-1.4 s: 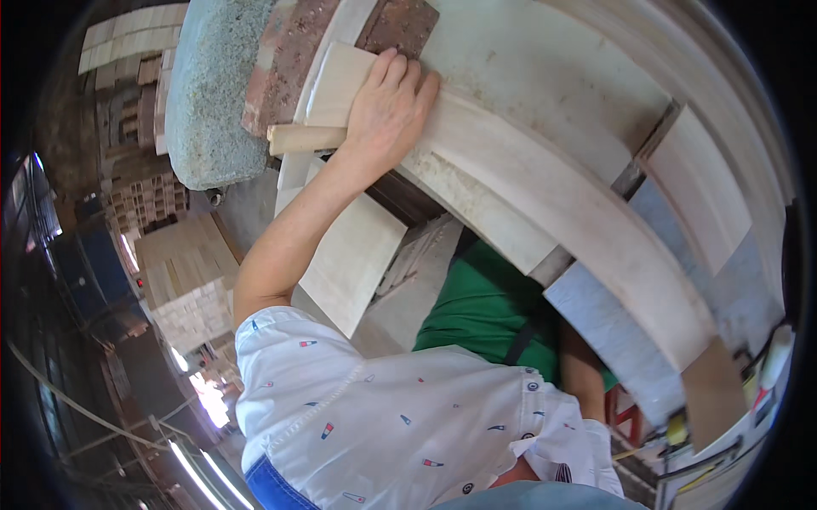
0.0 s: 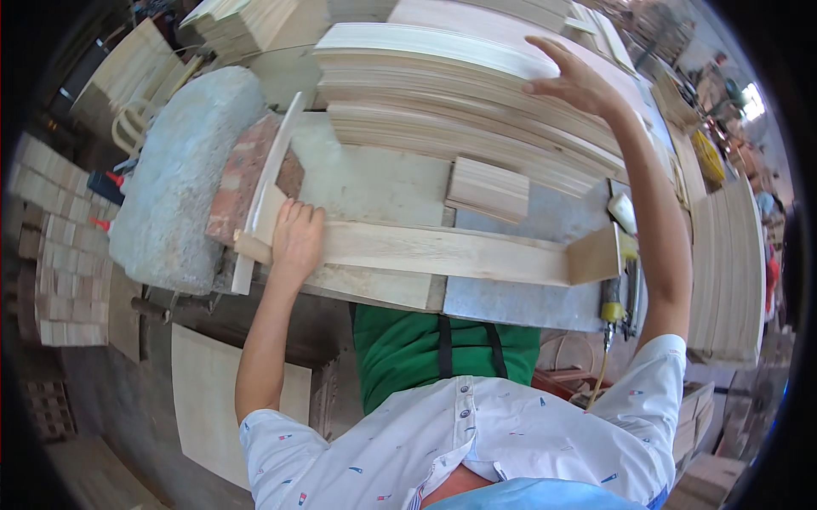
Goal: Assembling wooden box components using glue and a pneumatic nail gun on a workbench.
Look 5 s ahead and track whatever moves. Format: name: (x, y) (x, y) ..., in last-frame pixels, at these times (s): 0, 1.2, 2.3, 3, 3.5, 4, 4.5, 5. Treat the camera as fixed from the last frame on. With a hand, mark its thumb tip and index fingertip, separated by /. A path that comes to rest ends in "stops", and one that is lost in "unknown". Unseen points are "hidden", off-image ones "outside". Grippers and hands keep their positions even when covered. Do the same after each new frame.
long pale wooden board: (479, 48) (407, 205) (432, 217) (482, 228) (432, 211) (418, 207) (419, 221) (421, 228)
U-shaped wooden box frame: (440, 251) (422, 258) (465, 267) stops
yellow-green pneumatic nail gun: (618, 280) (618, 280) (618, 280) (618, 280) (648, 246) (395, 68) (228, 184) (217, 197)
left hand: (317, 227)/(319, 214) (326, 247)/(323, 231) (406, 258)/(422, 190) (364, 246)/(397, 179) (410, 246)/(431, 184) (424, 244)/(439, 185) (427, 251)/(438, 191) (431, 248)/(438, 187)
right hand: (521, 84)/(527, 38) (519, 250)/(491, 191) (499, 260)/(470, 200) (640, 251)/(650, 240) (640, 259)/(643, 255) (528, 48)/(533, 25) (259, 175)/(284, 158) (242, 183)/(266, 164)

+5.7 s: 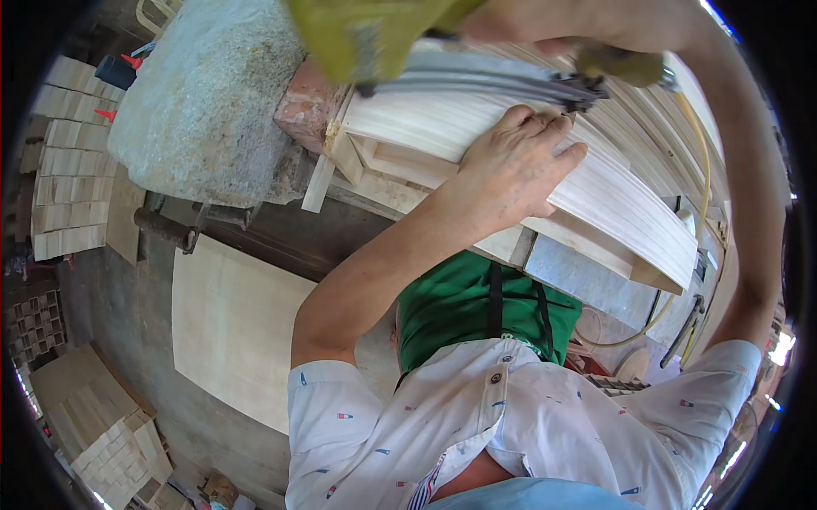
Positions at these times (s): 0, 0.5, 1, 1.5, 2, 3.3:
long pale wooden board: (546, 176) (604, 196) (644, 203) (657, 219) (658, 218) (650, 216)
U-shaped wooden box frame: (543, 226) (543, 226) (543, 226) (553, 218) (537, 203) (537, 208)
yellow-green pneumatic nail gun: (434, 32) (767, 339) (683, 278) (679, 298) stops
left hand: (543, 203)/(580, 148) (539, 208)/(597, 143) (661, 288)/(694, 248) (660, 281)/(685, 244) (662, 282)/(683, 250) (659, 272)/(677, 251)
right hand: (524, 76)/(551, 76) (777, 273)/(777, 275) (679, 271)/(682, 269) (644, 276)/(672, 261) (641, 266)/(658, 250) (639, 264)/(660, 249)

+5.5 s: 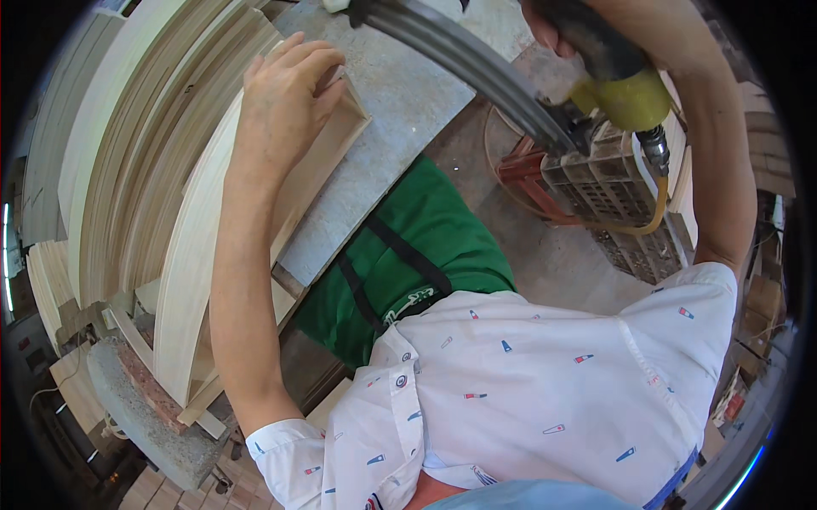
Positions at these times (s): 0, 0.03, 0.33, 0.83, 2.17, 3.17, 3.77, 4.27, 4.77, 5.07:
long pale wooden board: (204, 204) (204, 204) (205, 213) (208, 213) (229, 188) (240, 203) (259, 193) (261, 190) (263, 186) (262, 184)
U-shaped wooden box frame: (294, 204) (293, 203) (293, 204) (296, 202) (283, 179) (276, 219) (292, 218) stops
yellow-green pneumatic nail gun: (543, 51) (540, 45) (462, 35) (428, 34) (445, 87) (455, 40) outside outside outside outside
left hand: (339, 80)/(336, 57) (340, 80)/(336, 57) (343, 81)/(336, 48) (344, 82)/(331, 34) (264, 70)/(266, 61) (282, 57)/(286, 57) (299, 49)/(294, 64) (299, 50)/(294, 63) (297, 49)/(297, 53) (296, 48)/(297, 49)
right hand: outside outside (451, 1)/(458, 1) (400, 6)/(417, 10) (463, 95)/(452, 69) (443, 55)/(450, 51) outside outside outside outside

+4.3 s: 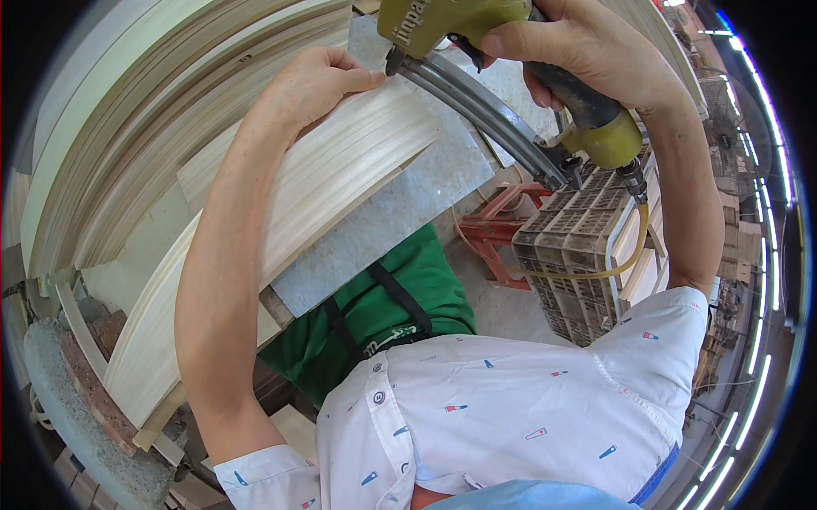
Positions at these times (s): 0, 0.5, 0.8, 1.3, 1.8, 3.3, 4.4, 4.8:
long pale wooden board: (274, 204) (278, 200) (276, 197) (252, 210) (188, 285) hidden (302, 213) (295, 206)
U-shaped wooden box frame: (300, 246) (299, 245) (298, 244) (286, 259) (229, 326) hidden (367, 275) (360, 270)
yellow-green pneumatic nail gun: (504, 64) (535, 91) (538, 98) (549, 70) (498, 51) (458, 92) (448, 86) (445, 84)
left hand: (384, 79)/(365, 86) (382, 77)/(371, 78) (380, 75)/(372, 73) (373, 79)/(352, 62) (235, 361)/(217, 360) unknown
right hand: (499, 46)/(488, 38) (524, 77)/(516, 69) (522, 88)/(517, 77) (546, 58)/(545, 61) (498, 70)/(502, 54) (456, 119)/(467, 90) (453, 104)/(454, 90) (454, 101)/(455, 87)

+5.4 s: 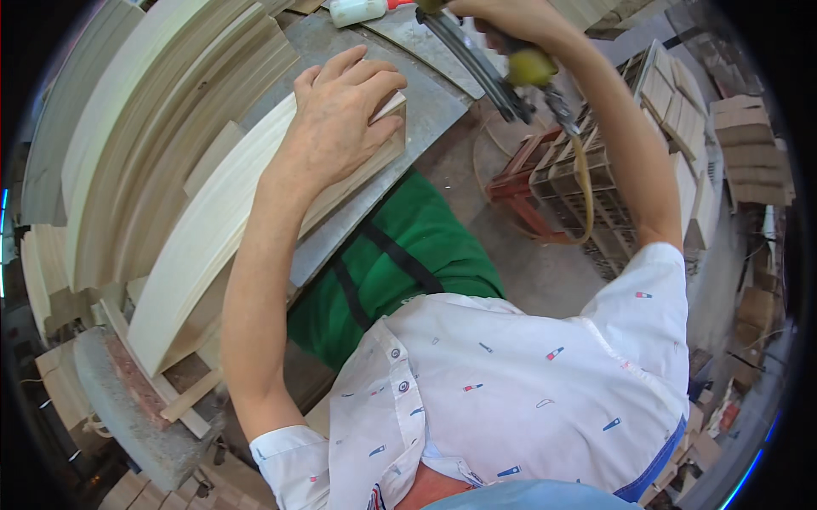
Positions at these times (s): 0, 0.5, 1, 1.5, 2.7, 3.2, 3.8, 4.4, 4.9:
long pale wooden board: (230, 198) (237, 198) (236, 199) (236, 199) (235, 192) (232, 200) (210, 238) (243, 186) (256, 174)
U-shaped wooden box frame: (310, 219) (321, 210) (322, 212) (322, 212) (317, 208) (228, 283) (249, 274) (342, 251) (342, 226)
yellow-green pneumatic nail gun: (492, 38) (498, 80) (471, 84) (475, 83) (440, 52) (487, 8) (453, 15) (419, 41) (419, 41)
left hand: (392, 117)/(396, 84) (392, 120)/(393, 80) (393, 116)/(397, 76) (396, 120)/(395, 56) (402, 115)/(358, 26) (382, 138)/(349, 54) (203, 281)/(187, 258) (206, 263)/(201, 254) (214, 234)/(210, 225)
right hand: (462, 17)/(469, 16) (504, 101)/(530, 70) (487, 89)/(507, 80) (490, 101)/(522, 75) (456, 40)/(467, 49) outside (462, 33)/(464, 17) (427, 87)/(417, 84) (403, 83)/(398, 74)

